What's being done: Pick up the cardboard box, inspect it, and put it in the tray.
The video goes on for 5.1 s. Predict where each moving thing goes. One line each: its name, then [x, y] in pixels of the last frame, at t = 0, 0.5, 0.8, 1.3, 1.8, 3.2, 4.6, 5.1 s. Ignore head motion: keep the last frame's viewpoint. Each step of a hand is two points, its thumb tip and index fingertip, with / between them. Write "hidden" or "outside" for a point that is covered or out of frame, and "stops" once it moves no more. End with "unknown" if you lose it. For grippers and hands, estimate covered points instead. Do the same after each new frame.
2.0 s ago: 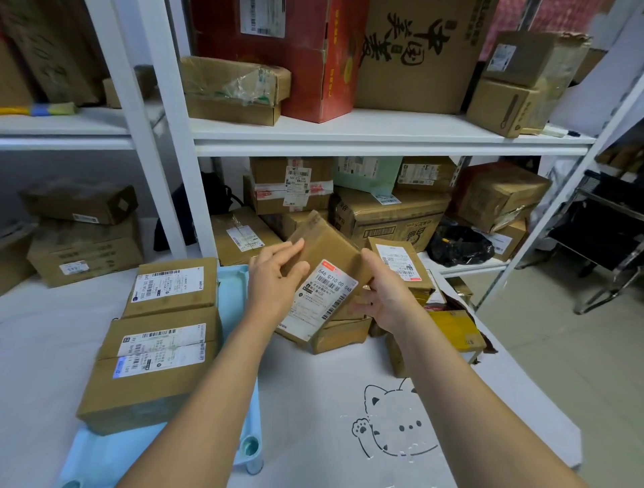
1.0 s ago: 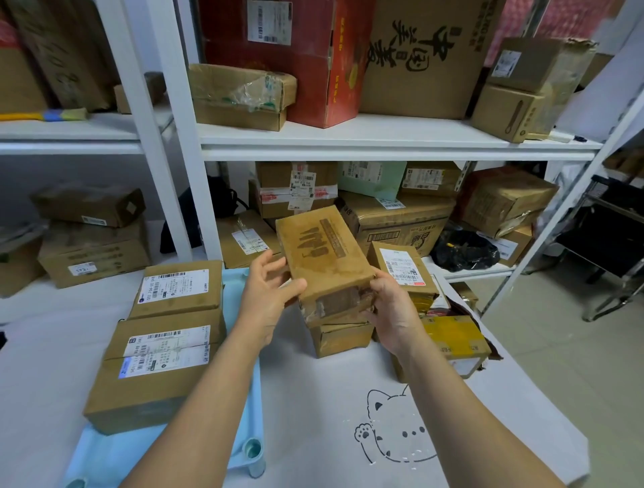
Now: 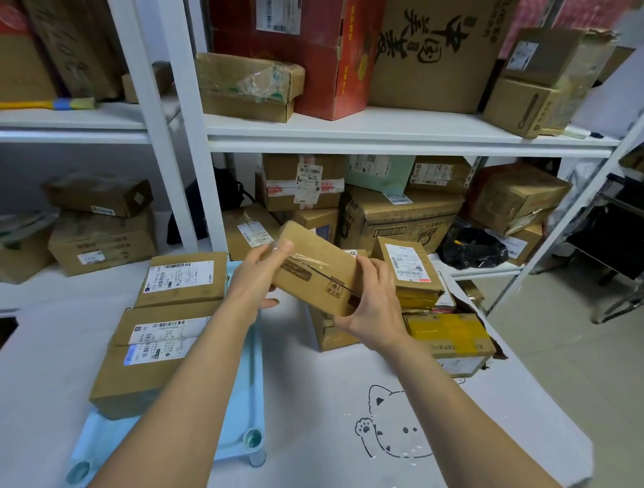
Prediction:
cardboard box with dark print and shipping label: [317, 271] [312, 280] [299, 300] [242, 284] [172, 248] [174, 258] stops
cardboard box with yellow tape and shipping label: [408, 269] [408, 269] [408, 269] [408, 269] [408, 269] [408, 269] [410, 259] [393, 256]
left hand: [289, 239]/[273, 240] [280, 272]/[259, 282] [273, 327]/[253, 303] [205, 307]/[188, 287] [119, 239]/[132, 250] [287, 271]/[281, 266] [353, 254]/[349, 250] [355, 206]/[346, 204]
right hand: [328, 313]/[354, 254] [364, 258]/[373, 250] [337, 272]/[342, 274] [276, 276]/[286, 273] [213, 240]/[223, 250] [363, 288]/[373, 299] [446, 272]/[411, 280] [421, 270]/[379, 286]

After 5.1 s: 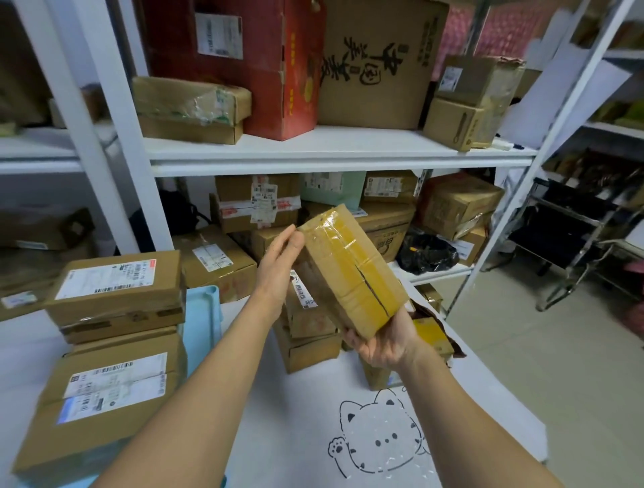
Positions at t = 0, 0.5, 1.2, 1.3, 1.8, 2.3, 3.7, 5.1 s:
cardboard box with yellow tape and shipping label: [349, 272] [334, 293] [326, 279] [324, 278] [302, 265] [305, 276] [328, 289] [309, 304]
left hand: [304, 228]/[298, 224] [290, 234]/[282, 250] [283, 263]/[279, 249] [280, 270]/[274, 250] [267, 259]/[245, 246] [249, 249]/[261, 261] [314, 317]/[296, 232] [237, 276]/[235, 287]
right hand: [375, 284]/[337, 303] [377, 286]/[343, 314] [358, 309]/[335, 322] [356, 309]/[332, 322] [364, 275]/[346, 284] [349, 281]/[354, 289] [361, 309]/[351, 308] [338, 279]/[350, 302]

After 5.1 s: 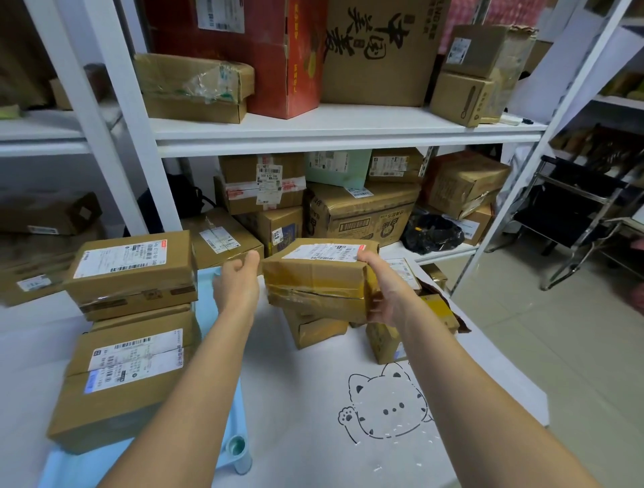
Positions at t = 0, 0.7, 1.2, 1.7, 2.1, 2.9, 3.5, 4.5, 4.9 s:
cardboard box with yellow tape and shipping label: [320, 279] [305, 247] [287, 236] [276, 248] [292, 234] [247, 270] [140, 323] [119, 328] [119, 328]
left hand: [250, 252]/[247, 263] [278, 251]/[279, 234] [269, 240]/[264, 256] [301, 253]/[270, 272] [289, 290]/[238, 237] [165, 270]/[190, 278] [51, 335]/[70, 350] [164, 259]/[173, 264] [268, 277]/[266, 269]
right hand: [349, 254]/[360, 277] [330, 256]/[332, 227] [323, 268]/[307, 250] [315, 273]/[289, 267] [351, 224]/[334, 227] [284, 268]/[280, 273] [174, 305]/[186, 315] [246, 284]/[246, 291] [312, 283]/[358, 273]

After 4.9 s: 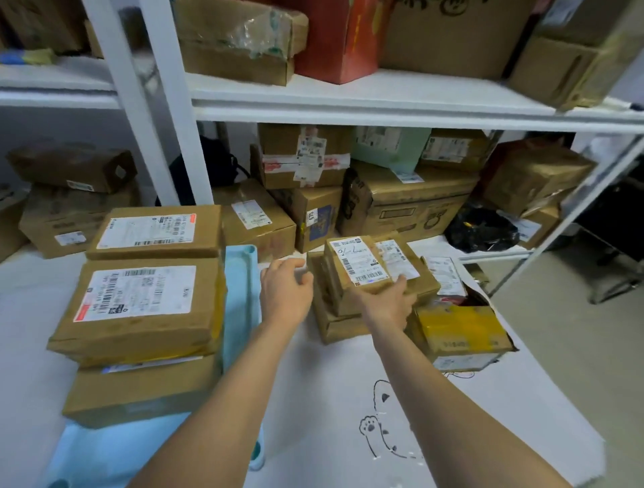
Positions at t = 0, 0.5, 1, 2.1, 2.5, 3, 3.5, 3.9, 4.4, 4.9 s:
small stained cardboard box with red print: [356, 272] [363, 267] [371, 261] [372, 276] [361, 289] [372, 296] [374, 302] [371, 294] [357, 307] [372, 298]
left hand: [304, 271]/[301, 260] [298, 291]/[294, 285] [292, 274]/[288, 268] [319, 240]/[322, 235] [294, 237]/[301, 258] [341, 284]/[327, 255] [344, 309]/[346, 275] [325, 281]/[322, 272] [334, 299]/[331, 311] [352, 347]/[324, 277]
right hand: [351, 282]/[404, 276] [340, 288]/[395, 272] [409, 263]/[381, 283] [417, 276]/[356, 310] [416, 277]/[385, 301] [433, 272]/[386, 283] [409, 292]/[391, 288] [405, 297]/[405, 273] [419, 277]/[409, 257] [429, 265]/[399, 283]

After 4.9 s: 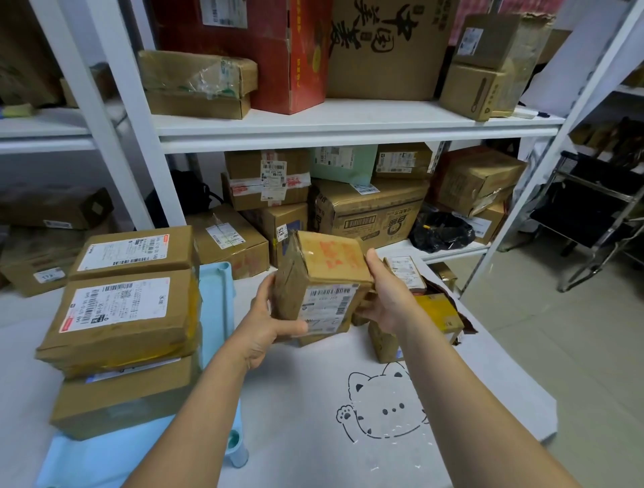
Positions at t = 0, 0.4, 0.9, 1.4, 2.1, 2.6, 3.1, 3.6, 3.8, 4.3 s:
small stained cardboard box with red print: [321, 284] [325, 299] [308, 322] [268, 359] [141, 427] [135, 427] [147, 414] [148, 417] stops
left hand: [308, 329]/[282, 273] [285, 316]/[302, 279] [272, 315]/[242, 304] [228, 349]/[213, 334] [89, 428]/[77, 390] [92, 449]/[81, 415] [104, 461]/[100, 418] [114, 459]/[117, 436] [80, 417]/[115, 421] [88, 418]/[105, 422]
right hand: [365, 251]/[344, 270] [352, 285]/[339, 266] [320, 299]/[312, 280] [305, 339]/[289, 361] [167, 377]/[168, 398] [160, 390]/[168, 403] [172, 382]/[171, 400] [174, 385]/[180, 393] [176, 386]/[184, 393] [171, 388]/[179, 397]

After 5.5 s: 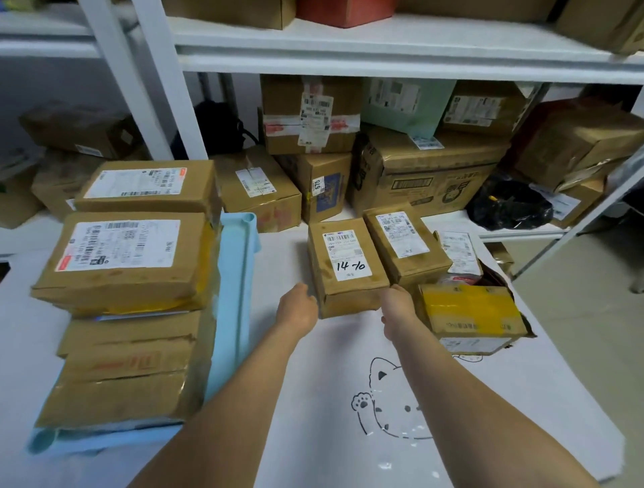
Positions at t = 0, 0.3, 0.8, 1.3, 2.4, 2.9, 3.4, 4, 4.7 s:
cardboard box with orange tape and handwritten label: [346, 266] [347, 264] [353, 274] [353, 257] [300, 254] [340, 241] [343, 242] [342, 262] [354, 257]
left hand: [305, 297]/[308, 297] [330, 305]/[336, 297] [302, 275]/[315, 251] [320, 242]/[327, 204] [360, 295]/[357, 191] [225, 200]/[223, 190] [289, 223]/[299, 238] [321, 289]/[274, 224] [300, 250]/[278, 219]
right hand: [386, 291]/[386, 286] [384, 290]/[387, 282] [393, 261]/[387, 240] [401, 239]/[406, 234] [353, 302]/[358, 196] [364, 305]/[418, 220] [367, 292]/[377, 266] [389, 231]/[388, 232] [429, 244]/[412, 248]

